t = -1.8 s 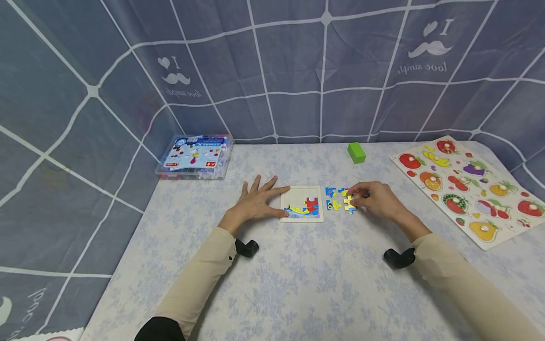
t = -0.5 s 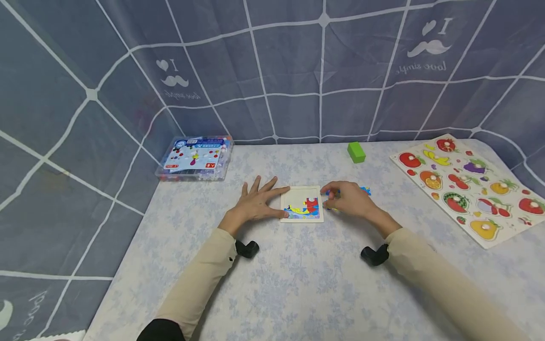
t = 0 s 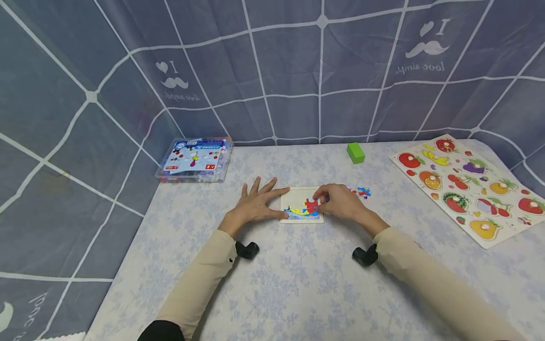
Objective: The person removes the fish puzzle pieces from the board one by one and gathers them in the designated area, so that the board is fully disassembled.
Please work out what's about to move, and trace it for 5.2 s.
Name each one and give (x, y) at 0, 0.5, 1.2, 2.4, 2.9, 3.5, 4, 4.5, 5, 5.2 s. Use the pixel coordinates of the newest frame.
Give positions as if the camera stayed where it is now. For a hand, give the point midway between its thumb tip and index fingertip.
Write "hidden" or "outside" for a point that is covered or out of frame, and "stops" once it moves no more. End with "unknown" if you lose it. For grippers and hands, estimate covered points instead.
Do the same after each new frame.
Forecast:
red fish-tail puzzle piece: (311, 206) (312, 207) (312, 204) (365, 205) stops
right hand: (314, 206) (310, 209) (309, 202) (364, 205) (363, 205) (360, 204) (317, 204) (288, 213) stops

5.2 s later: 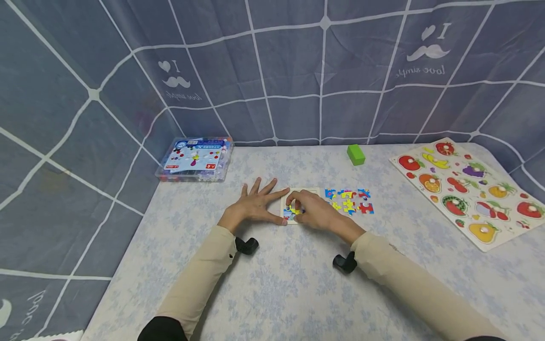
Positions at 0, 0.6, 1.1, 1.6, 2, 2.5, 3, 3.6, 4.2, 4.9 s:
blue corner puzzle piece with yellow patch: (290, 213) (292, 209) (310, 213) (331, 216) (334, 221) (334, 222) stops
right hand: (288, 213) (290, 209) (309, 209) (328, 213) (333, 218) (332, 219) (332, 220) (332, 221) (312, 214) (302, 219)

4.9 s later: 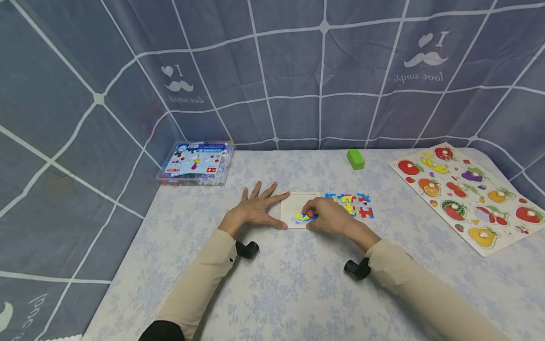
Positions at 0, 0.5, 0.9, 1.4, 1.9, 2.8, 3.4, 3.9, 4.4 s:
yellow and blue fish-belly puzzle piece: (301, 218) (300, 218) (299, 218) (301, 218) (326, 223) (352, 226) stops
right hand: (302, 222) (303, 222) (302, 219) (303, 217) (331, 221) (354, 225) (353, 226) (352, 226) (334, 214)

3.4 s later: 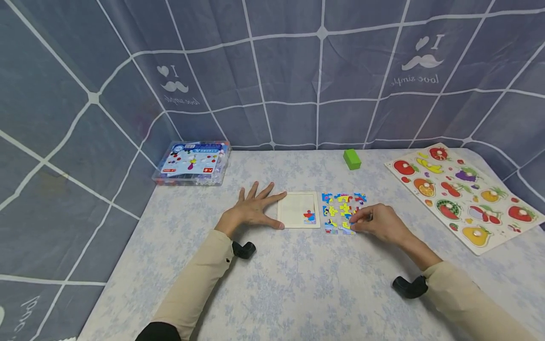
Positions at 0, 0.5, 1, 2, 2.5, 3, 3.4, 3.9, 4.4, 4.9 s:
blue corner puzzle piece with red patch: (310, 218) (310, 218) (310, 218) (310, 218) (310, 218) (341, 218) (366, 222) stops
right hand: (350, 226) (349, 225) (331, 213) (307, 213) (308, 213) (340, 215) (364, 220) stops

